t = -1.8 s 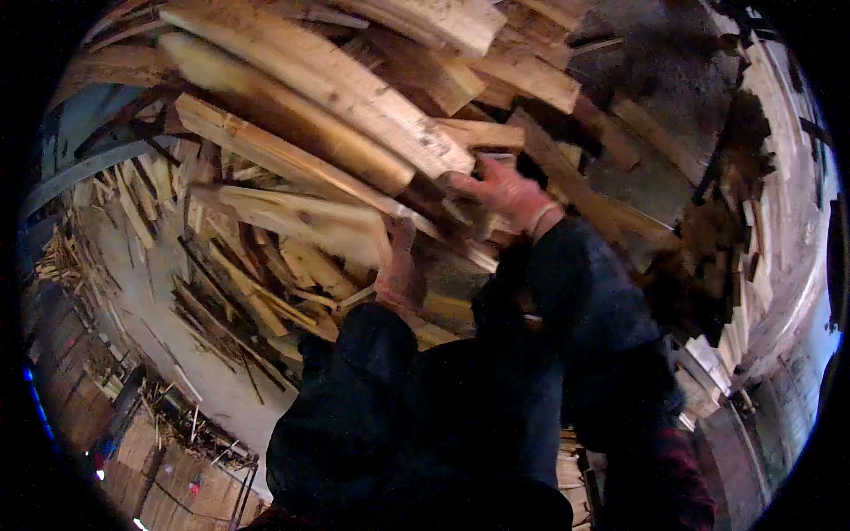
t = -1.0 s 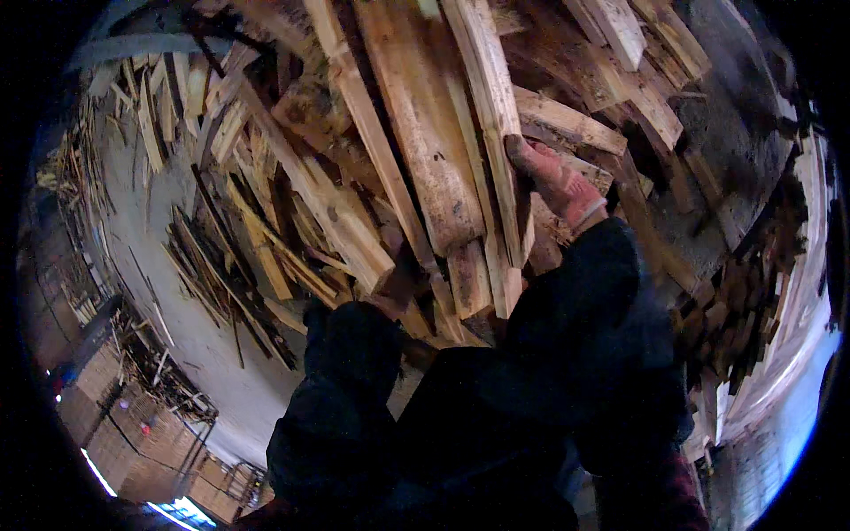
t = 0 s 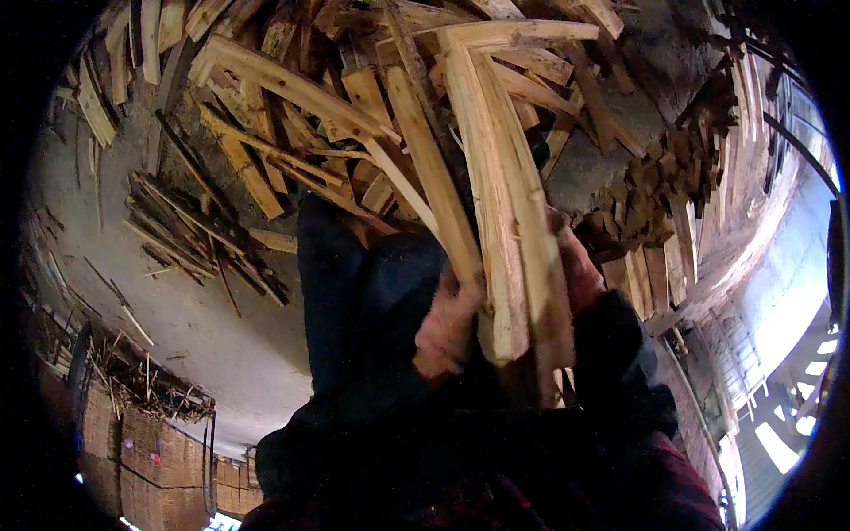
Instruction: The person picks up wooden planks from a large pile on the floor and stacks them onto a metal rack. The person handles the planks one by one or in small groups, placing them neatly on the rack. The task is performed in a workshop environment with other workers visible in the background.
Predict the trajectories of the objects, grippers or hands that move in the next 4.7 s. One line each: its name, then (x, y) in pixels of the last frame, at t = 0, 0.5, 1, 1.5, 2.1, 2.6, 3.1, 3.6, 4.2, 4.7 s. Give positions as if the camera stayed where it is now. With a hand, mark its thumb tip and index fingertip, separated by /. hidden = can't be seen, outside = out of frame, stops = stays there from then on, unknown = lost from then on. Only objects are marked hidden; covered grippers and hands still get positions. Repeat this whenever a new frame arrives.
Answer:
bundle of wooden planks: (498, 219) (516, 246) (489, 250) (560, 314) (678, 267) (703, 149) (703, 149) hidden hidden hidden
bundle of wooden planks: hidden hidden hidden hidden hidden hidden hidden hidden (541, 68) (455, 79)
left hand: (486, 278)/(480, 259) (522, 309)/(511, 289) (479, 270)/(517, 270) (628, 398)/(600, 369) (739, 314)/(727, 294) (704, 172)/(719, 167) (697, 172)/(687, 152) (547, 181)/(523, 180) (536, 135)/(528, 134) (529, 130)/(511, 130)
right hand: (555, 221)/(526, 218) (569, 269)/(544, 247) (518, 219)/(500, 207) (660, 353)/(608, 306) (710, 311)/(705, 288) (715, 216)/(710, 212) (710, 179)/(727, 183) (614, 112)/(632, 84) (577, 164)/(567, 147) (544, 71)/(548, 41)

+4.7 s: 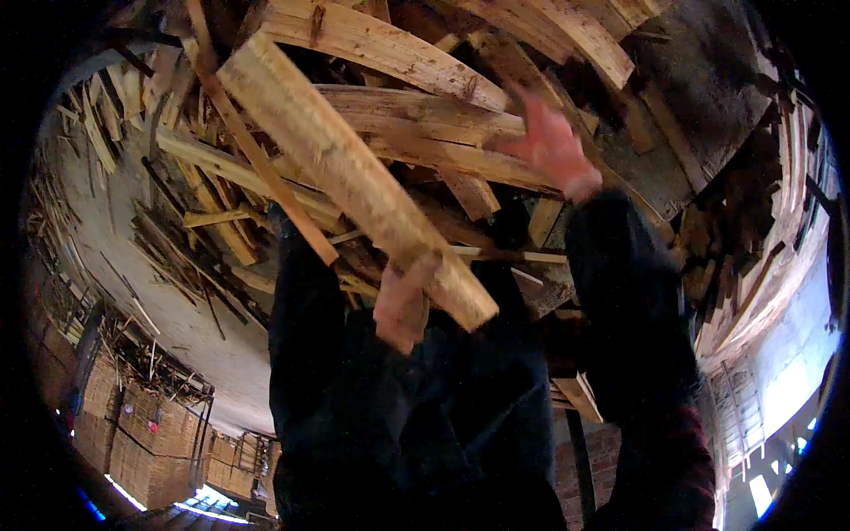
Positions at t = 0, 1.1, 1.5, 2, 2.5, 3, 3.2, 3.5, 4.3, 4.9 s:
bundle of wooden planks: (352, 179) (439, 226) (457, 368) (543, 411) (713, 444) hidden hidden hidden hidden hidden
bundle of wooden planks: hidden hidden hidden hidden hidden (390, 87) (390, 87) (380, 71) (380, 111) (391, 227)
left hand: (438, 254)/(434, 236) (402, 259)/(421, 226) (399, 358)/(437, 327) (530, 447)/(527, 395) (723, 477)/(746, 440) (548, 349)/(521, 316) (442, 211)/(410, 191) (382, 92)/(364, 99) (334, 80)/(349, 85) (352, 215)/(368, 198)
right hand: (498, 145)/(514, 94) (502, 179)/(479, 190) (495, 339)/(463, 304) (582, 388)/(531, 330) (680, 434)/(676, 406) (562, 276)/(579, 230) (536, 110)/(553, 82) (487, 63)/(502, 56) (418, 79)/(426, 57) (434, 197)/(432, 180)

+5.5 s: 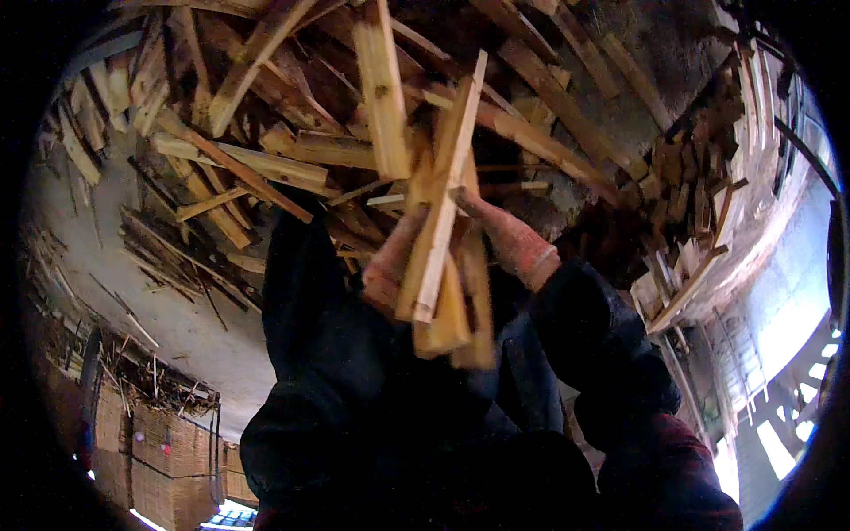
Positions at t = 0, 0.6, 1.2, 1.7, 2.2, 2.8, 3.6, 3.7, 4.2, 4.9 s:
bundle of wooden planks: (445, 226) (481, 224) (580, 349) (737, 333) (727, 258) hidden hidden hidden hidden hidden
narrow wooden plank: hidden hidden (675, 285) (675, 285) (683, 301) (723, 249) hidden hidden hidden hidden
bundle of yellowish wooden planks: (382, 93) (382, 93) (382, 93) (382, 93) (382, 93) (382, 93) (379, 79) (347, 98) (347, 176) (344, 207)
left hand: (409, 241)/(431, 213) (501, 241)/(506, 249) (600, 362)/(559, 336) (708, 419)/(720, 359) (730, 271)/(732, 233) (499, 286)/(472, 266) (353, 237)/(342, 221) (333, 227)/(319, 213) (377, 248)/(374, 249) (385, 237)/(411, 234)
right hand: (470, 199)/(449, 206) (525, 220)/(499, 221) (616, 356)/(581, 299) (703, 415)/(707, 349) (675, 286)/(704, 280) (691, 266)/(713, 250) (382, 139)/(385, 141) (365, 157)/(373, 159) (410, 6)/(400, 0) (433, 328)/(454, 304)

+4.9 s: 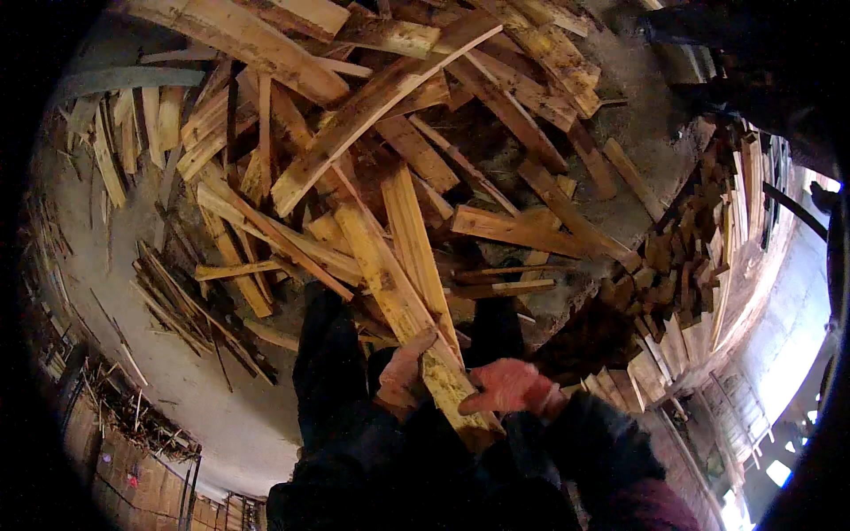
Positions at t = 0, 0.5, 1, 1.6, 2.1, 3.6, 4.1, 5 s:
bundle of yellowish wooden planks: (409, 305) (388, 280) (447, 267) (512, 328) hidden (653, 352) (652, 322) (652, 322)
left hand: (429, 330)/(448, 328) (408, 329)/(415, 318) (405, 343)/(431, 324) (567, 441)/(572, 402) unknown
right hand: (466, 405)/(480, 386) (347, 161)/(337, 144) (462, 276)/(454, 263) (584, 462)/(568, 411) unknown

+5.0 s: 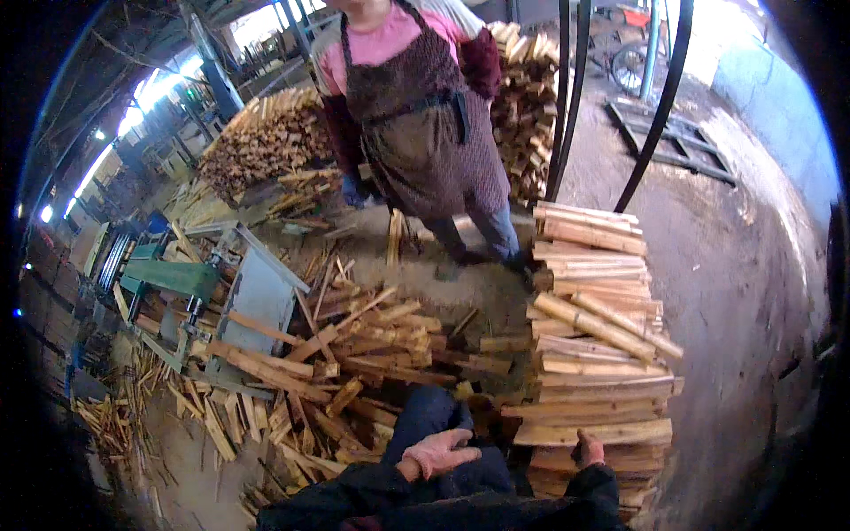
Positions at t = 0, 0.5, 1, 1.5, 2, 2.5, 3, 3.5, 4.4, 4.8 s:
slim pale wooden plank: (627, 325) (627, 325) (627, 325) (627, 325) (631, 313) (603, 277) hidden hidden hidden hidden
pale plank with a dark stripe: (595, 327) (595, 327) (595, 327) (595, 327) (595, 327) (595, 327) (588, 319) (559, 317) hidden hidden
left hand: (479, 453)/(468, 434) (480, 420)/(474, 408) (447, 392)/(439, 388) (483, 330)/(477, 325) (594, 307)/(598, 285) (584, 291)/(575, 275) (537, 295)/(536, 307) (525, 354)/(519, 353) (445, 462)/(449, 462) (394, 480)/(403, 481)
right hand: (581, 431)/(580, 440) (601, 431)/(602, 433) (641, 417)/(639, 424) (603, 378)/(625, 395) (619, 368)/(638, 393) (619, 370)/(640, 393) (623, 364)/(642, 381) (631, 371)/(638, 391) (608, 404)/(612, 377) (529, 417)/(537, 411)

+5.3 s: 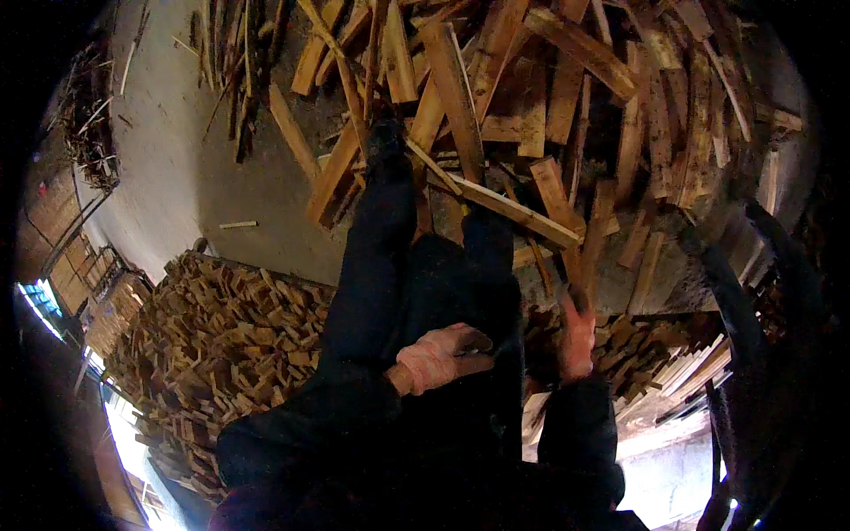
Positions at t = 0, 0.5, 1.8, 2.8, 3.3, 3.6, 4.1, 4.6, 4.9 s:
bundle of knotty wooden planks: (454, 104) (468, 109) (431, 115) (436, 151) (431, 147) (353, 138) (376, 159) (435, 168) (452, 169)
left hand: (490, 361)/(487, 345) (445, 274)/(448, 270) (417, 203)/(420, 193) (378, 177)/(412, 177) (382, 176)/(405, 180) (341, 185)/(362, 191) (354, 162)/(381, 172) (386, 206)/(423, 209) (430, 216)/(467, 213)
right hand: (562, 313)/(570, 287) (478, 173)/(475, 163) (480, 105)/(485, 96) (388, 219)/(416, 208) (428, 165)/(439, 154) (451, 116)/(480, 88) (441, 113)/(468, 106) (580, 244)/(602, 236) (470, 256)/(492, 254)

